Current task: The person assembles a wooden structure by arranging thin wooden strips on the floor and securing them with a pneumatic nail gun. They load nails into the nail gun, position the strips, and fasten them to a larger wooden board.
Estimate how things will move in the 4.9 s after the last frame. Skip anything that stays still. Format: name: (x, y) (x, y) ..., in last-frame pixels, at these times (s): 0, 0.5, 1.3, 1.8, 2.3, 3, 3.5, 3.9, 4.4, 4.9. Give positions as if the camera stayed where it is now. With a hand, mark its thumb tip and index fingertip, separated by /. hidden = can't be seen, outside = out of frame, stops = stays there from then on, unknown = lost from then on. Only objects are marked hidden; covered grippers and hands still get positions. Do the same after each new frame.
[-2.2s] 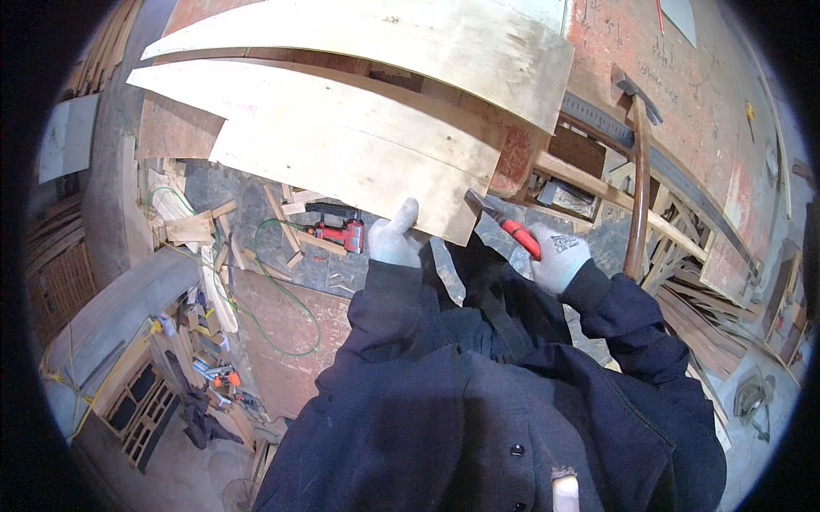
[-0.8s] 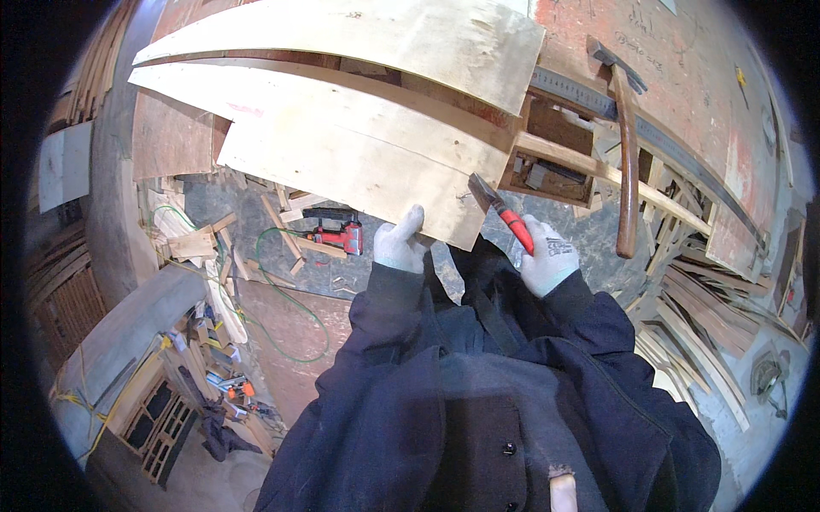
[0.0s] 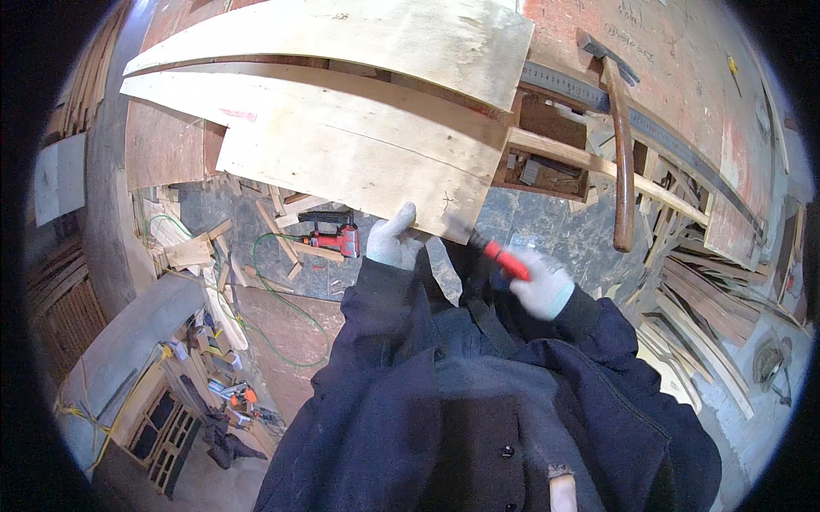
curved notched plywood panel with red mark: (352, 141) (348, 141) (348, 146) (348, 146) (269, 154) (232, 126) stops
curved notched plywood panel: (378, 36) (378, 36) (378, 36) (378, 36) (378, 36) (330, 17) (259, 109) (108, 188) (285, 256) (284, 266)
red-handled pliers: (489, 250) (499, 223) (563, 242) (565, 245) (447, 185) (534, 80) (405, 224) (472, 148) (405, 140) (315, 48)
left hand: (406, 205)/(415, 192) (399, 204)/(413, 193) (272, 184)/(293, 179) (316, 170)/(339, 164) (243, 211)/(259, 196) (259, 171)/(284, 178) (203, 105)/(211, 102) (94, 235)/(106, 208) (276, 354)/(281, 350) (274, 371)/(280, 370)
right hand: (518, 281)/(503, 254) (514, 266)/(505, 244) (560, 270)/(553, 246) (562, 274)/(557, 250) (439, 224)/(433, 197) (512, 99)/(505, 83) (407, 269)/(394, 250) (475, 211)/(446, 184) (422, 188)/(402, 177) (330, 51)/(318, 25)

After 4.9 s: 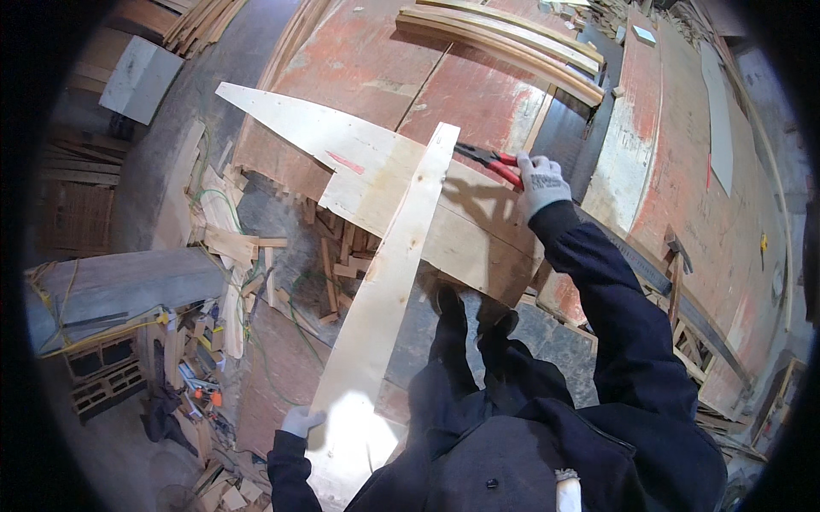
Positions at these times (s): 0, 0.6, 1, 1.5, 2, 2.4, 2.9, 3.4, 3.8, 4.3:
curved notched plywood panel with red mark: (378, 179) (378, 179) (378, 179) (378, 179) (406, 188) (396, 212) (357, 239) (372, 277) (419, 336) (404, 385)
curved notched plywood panel: (372, 326) (376, 328) (376, 321) (371, 309) (332, 292) (286, 298) (286, 266) (271, 310) (226, 340) (261, 456)
red-handled pliers: (492, 161) (477, 159) (465, 189) (455, 191) (478, 83) stops
left hand: (324, 414)/(325, 414) (324, 412)/(324, 415) (325, 411)/(323, 407) (325, 393)/(327, 394) (298, 377)/(299, 373) (268, 326)/(266, 326) (290, 302)/(289, 303) (325, 371)/(328, 358) (351, 414)/(353, 395) (371, 477)/(366, 463)
right hand: (523, 186)/(523, 158) (500, 179)/(505, 170) (465, 214)/(456, 212) (456, 208)/(449, 210) (501, 216)/(513, 197) (494, 234)/(503, 246) (467, 267)/(472, 273) (477, 412)/(485, 413) (545, 401)/(547, 402) (569, 400)/(562, 398)

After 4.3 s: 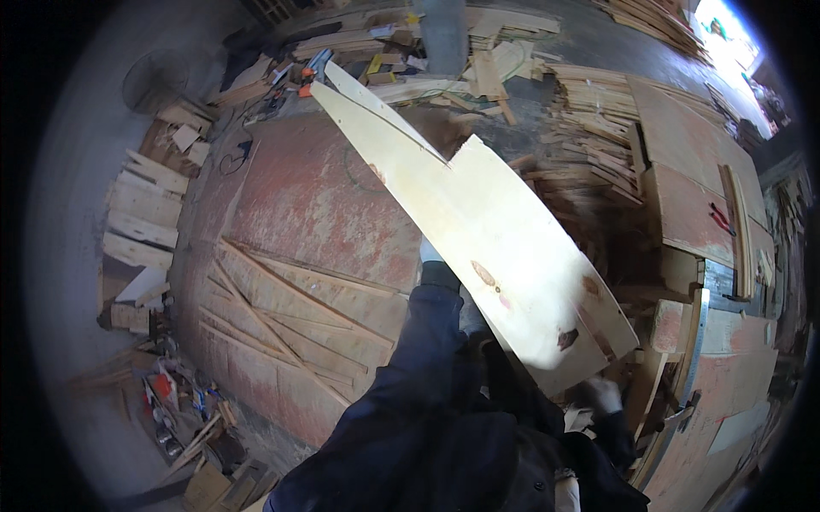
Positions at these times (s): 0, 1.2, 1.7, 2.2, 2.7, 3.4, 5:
curved notched plywood panel with red mark: (500, 243) (429, 372) (386, 399) (354, 420) (325, 413) (316, 392) (177, 321)
curved notched plywood panel: (372, 102) (449, 332) (426, 358) (420, 365) (409, 374) (447, 364) (433, 361)
left hand: (434, 218)/(451, 209) (423, 418)/(436, 412) (408, 425)/(423, 417) (350, 450)/(360, 436) (299, 455)/(309, 443) (282, 435)/(287, 428) (230, 417)/(229, 415)
right hand: (588, 386)/(585, 380) (448, 415)/(450, 414) (406, 441)/(414, 433) (420, 405)/(431, 404) (389, 415)/(398, 419) (424, 422)/(423, 424) (305, 464)/(309, 464)

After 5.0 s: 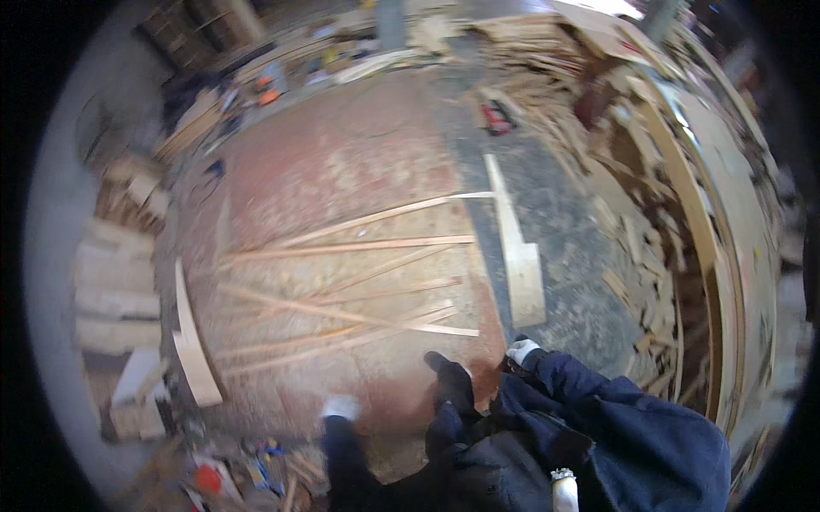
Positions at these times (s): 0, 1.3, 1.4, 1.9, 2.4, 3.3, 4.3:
left hand: (350, 408)/(346, 409) (528, 314)/(529, 323) (533, 295)/(533, 305) (562, 186)/(562, 192) (540, 170)/(542, 176) (497, 113)/(503, 121) (525, 104)/(526, 109)
right hand: (509, 353)/(511, 355) (612, 360)/(610, 364) (614, 362)/(613, 361) (676, 185)/(665, 188) (676, 112)/(672, 111) (632, 57)/(634, 61) (590, 33)/(586, 28)

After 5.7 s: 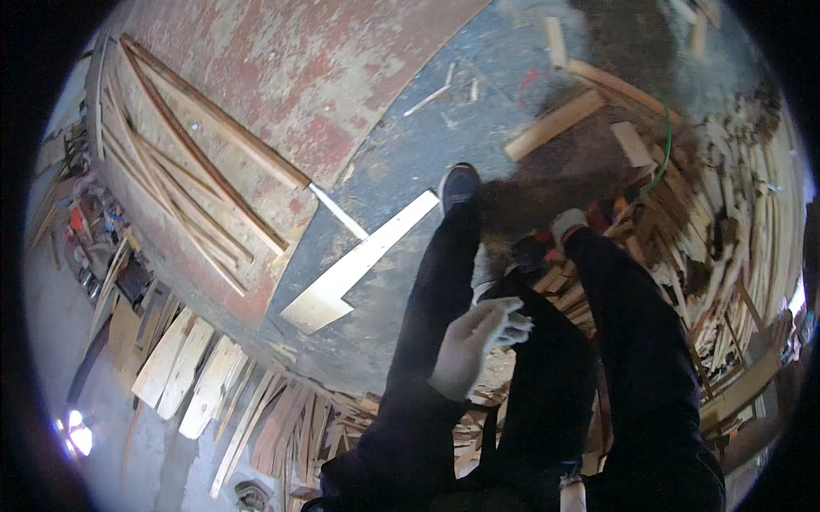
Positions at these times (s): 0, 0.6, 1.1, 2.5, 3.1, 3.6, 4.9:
red pneumatic nail gun: (577, 228) (806, 277) hidden hidden hidden hidden hidden
left hand: (507, 320)/(519, 304) (522, 363)/(532, 348) unknown
right hand: (560, 238)/(564, 234) (786, 324)/(778, 301) unknown

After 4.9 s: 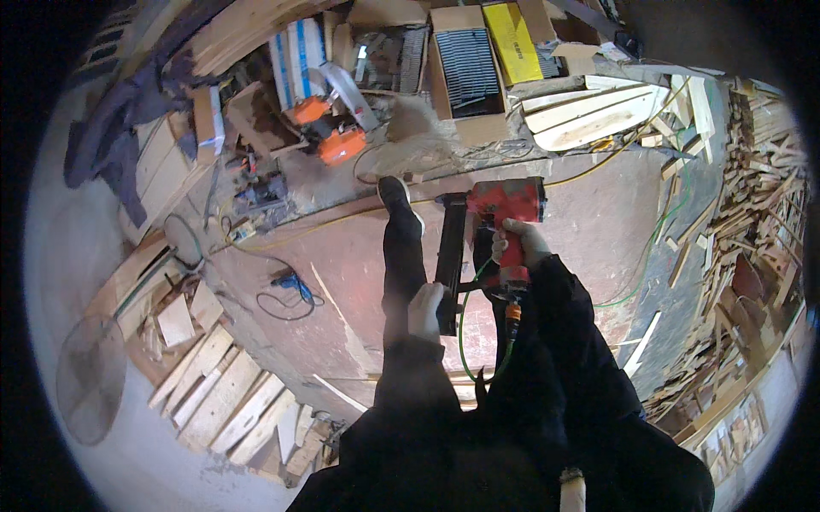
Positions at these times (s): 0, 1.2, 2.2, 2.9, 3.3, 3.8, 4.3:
red pneumatic nail gun: (493, 230) (439, 173) (442, 167) stops
strip of nails: hidden hidden hidden hidden (476, 107) (474, 90) (471, 90)
left hand: (435, 283)/(447, 293) (426, 194)/(423, 203) (423, 189)/(421, 200) (425, 188)/(421, 201) (428, 185)/(425, 197) stops
right hand: (505, 220)/(500, 229) (460, 115)/(469, 112) (462, 111)/(471, 108) (468, 115)/(473, 114) (475, 106)/(471, 105) (471, 83)/(468, 93) (469, 89)/(466, 95)

